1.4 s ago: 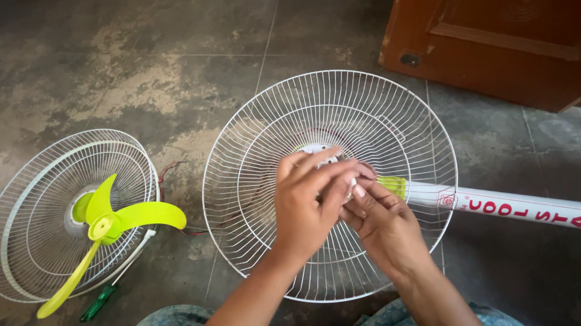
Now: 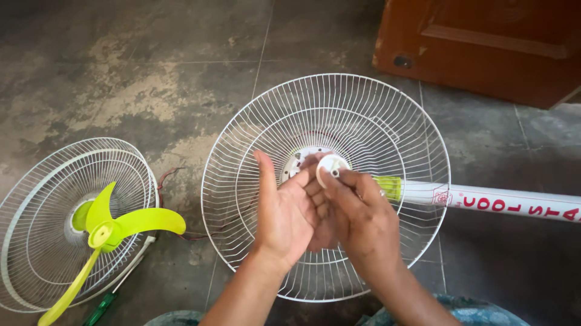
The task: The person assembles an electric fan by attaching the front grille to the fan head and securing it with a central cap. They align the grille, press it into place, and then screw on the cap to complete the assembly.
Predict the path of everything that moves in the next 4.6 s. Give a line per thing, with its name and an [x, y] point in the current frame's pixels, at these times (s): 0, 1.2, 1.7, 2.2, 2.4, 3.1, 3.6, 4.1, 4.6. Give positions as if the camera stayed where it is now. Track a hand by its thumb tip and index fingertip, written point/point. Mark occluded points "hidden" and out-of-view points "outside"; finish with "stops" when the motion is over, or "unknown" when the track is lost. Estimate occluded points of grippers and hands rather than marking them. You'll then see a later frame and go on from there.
white round plastic fan cap: [333, 170] [309, 155] [327, 171] [347, 179] [351, 179] [348, 181] [316, 173] [327, 198] [341, 181]
brownish-pink cloth: [321, 222] [319, 185] [394, 174] [363, 176] [365, 172] [352, 205] [369, 208] [331, 188] [370, 190]
left hand: [248, 153]/[337, 160] [301, 150]/[315, 149] [330, 172]/[333, 166] [336, 190]/[349, 164] [336, 191]/[346, 163] [343, 201]/[350, 167] [314, 176]/[314, 153] [324, 189]/[331, 176] [350, 193]/[347, 176]
right hand: [333, 199]/[324, 169] [309, 205]/[324, 169] [373, 182]/[371, 164] [349, 191]/[348, 174] [351, 192]/[352, 176] [367, 183]/[346, 184] [363, 186]/[375, 200] [337, 213]/[336, 166] [392, 169]/[369, 168]

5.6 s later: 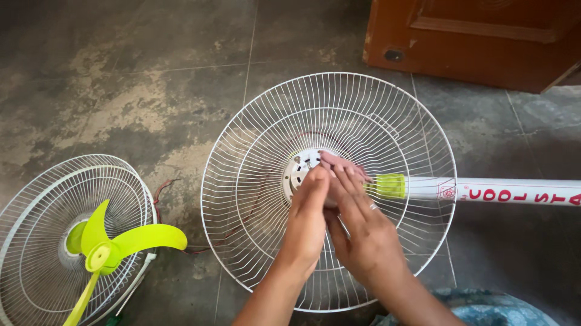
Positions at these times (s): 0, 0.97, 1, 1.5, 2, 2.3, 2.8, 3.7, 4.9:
white round plastic fan cap: hidden [317, 191] [317, 193] [324, 201] [308, 191] [333, 192] [351, 190] [346, 185] [318, 191]
brownish-pink cloth: [341, 168] [370, 208] [365, 206] [345, 220] [332, 234] [357, 208] [375, 230] [384, 228] [349, 228]
left hand: [320, 174]/[341, 164] [297, 166]/[331, 174] [297, 167]/[332, 176] [296, 169]/[328, 191] [292, 180]/[321, 187] [329, 171]/[331, 186] [363, 210]/[352, 151] [355, 205]/[347, 159] [300, 177]/[318, 178]
right hand: [335, 212]/[334, 176] [369, 189]/[373, 192] [366, 193]/[372, 191] [338, 208]/[340, 186] [324, 229]/[325, 209] [363, 188]/[356, 174] [370, 188]/[352, 172] [381, 188]/[356, 171] [341, 218]/[341, 195]

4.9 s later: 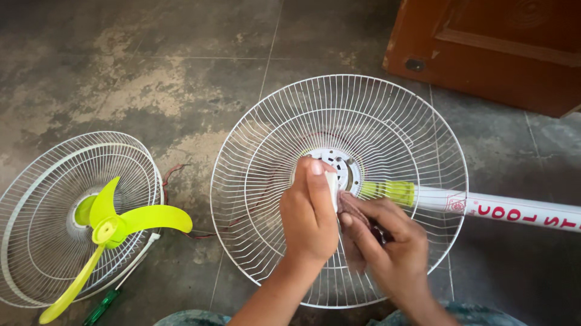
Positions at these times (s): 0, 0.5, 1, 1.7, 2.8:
white round plastic fan cap: [331, 190] [341, 187] [351, 183] [323, 192] [343, 180]
brownish-pink cloth: [356, 230] [353, 226] [363, 207] [349, 180] [356, 218]
left hand: [316, 174]/[332, 178] [318, 162]/[320, 164] [361, 201]/[359, 159] [308, 165]/[358, 175] [350, 195]/[340, 162]
right hand: [349, 220]/[351, 197] [365, 204]/[360, 184] [376, 203]/[369, 184] [331, 218]/[336, 184] [368, 205]/[357, 178]

